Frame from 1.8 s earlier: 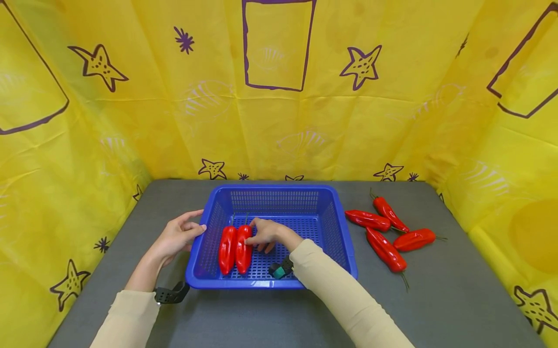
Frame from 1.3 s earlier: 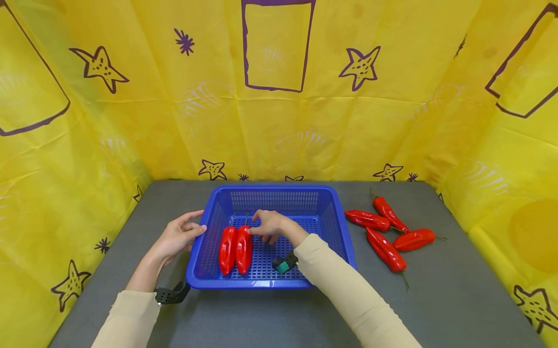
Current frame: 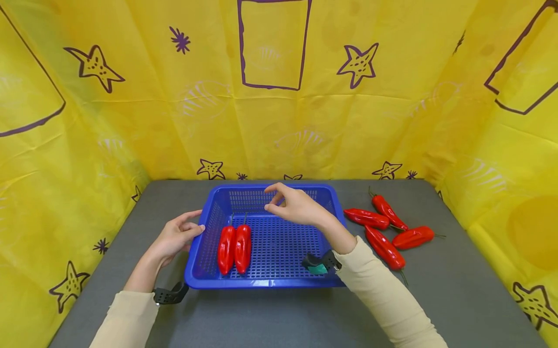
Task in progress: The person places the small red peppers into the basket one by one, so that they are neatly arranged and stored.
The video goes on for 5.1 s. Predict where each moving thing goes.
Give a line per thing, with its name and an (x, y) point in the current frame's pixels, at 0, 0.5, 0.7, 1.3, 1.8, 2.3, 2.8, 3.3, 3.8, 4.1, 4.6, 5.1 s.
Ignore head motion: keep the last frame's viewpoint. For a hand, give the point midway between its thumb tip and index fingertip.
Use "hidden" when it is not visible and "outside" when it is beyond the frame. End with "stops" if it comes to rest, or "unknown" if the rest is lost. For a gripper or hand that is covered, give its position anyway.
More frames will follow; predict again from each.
small red pepper: (385, 248) (385, 248) (385, 248) (385, 248) (385, 248) (385, 248) (385, 248) (381, 248) (380, 248) (376, 247) (372, 248) (373, 250)
right hand: (261, 202) (286, 196) (297, 195) (335, 197) (356, 208) (370, 218) (379, 232) (382, 240) (379, 243) (376, 244) (375, 247) (376, 248)

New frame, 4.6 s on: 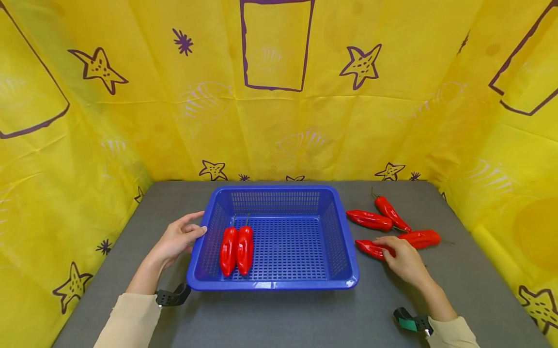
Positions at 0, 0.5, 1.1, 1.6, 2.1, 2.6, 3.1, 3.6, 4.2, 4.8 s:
small red pepper: (376, 250) (377, 253) (381, 255) (384, 256) (384, 256) (383, 256) (381, 260) stops
right hand: (378, 249) (379, 250) (387, 249) (405, 253) (404, 259) (400, 255) (394, 250) (389, 250) (384, 249) (383, 247)

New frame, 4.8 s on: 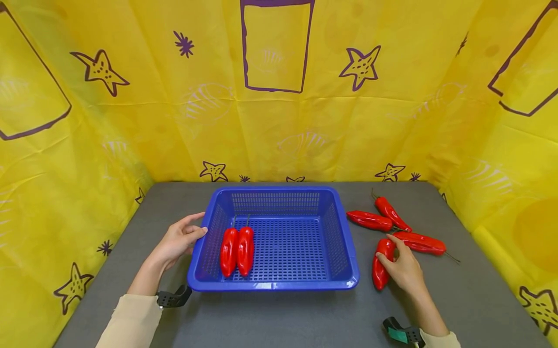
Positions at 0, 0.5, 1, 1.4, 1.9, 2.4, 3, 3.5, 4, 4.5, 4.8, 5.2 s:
small red pepper: (383, 264) (382, 263) (381, 254) (383, 242) (380, 231) (374, 219) (358, 213) (340, 210) (324, 214) (309, 213) (299, 214) (290, 215)
right hand: (383, 247) (379, 245) (378, 235) (381, 224) (377, 212) (369, 199) (351, 194) (331, 191) (316, 195) (301, 195) (291, 196) (282, 197)

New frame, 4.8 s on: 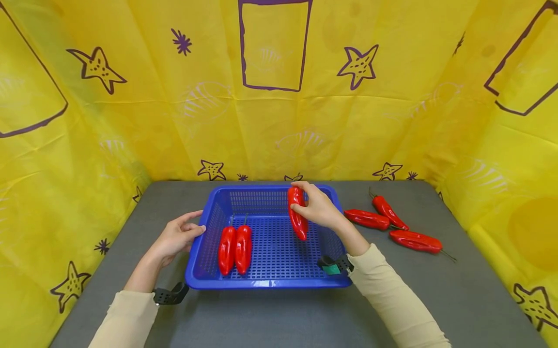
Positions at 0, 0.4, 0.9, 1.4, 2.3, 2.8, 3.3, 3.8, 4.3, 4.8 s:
small red pepper: (297, 213) (288, 214) (280, 219) (274, 226) (264, 238) (262, 244) (261, 247) stops
right hand: (289, 195) (280, 196) (272, 203) (265, 212) (255, 224) (255, 230) (254, 233) (253, 234) (253, 233) (256, 224)

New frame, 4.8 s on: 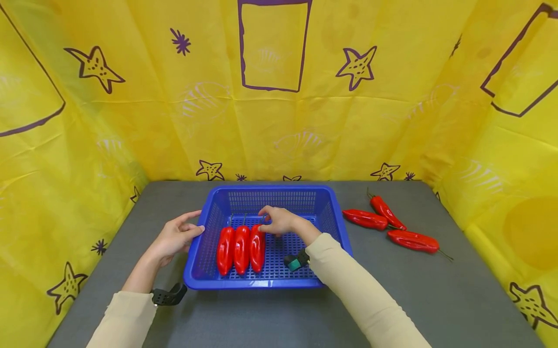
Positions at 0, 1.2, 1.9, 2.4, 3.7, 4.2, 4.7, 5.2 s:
right hand: (255, 224) (274, 202) (303, 190) (328, 185) (383, 205) (382, 212) (378, 212) (371, 210)

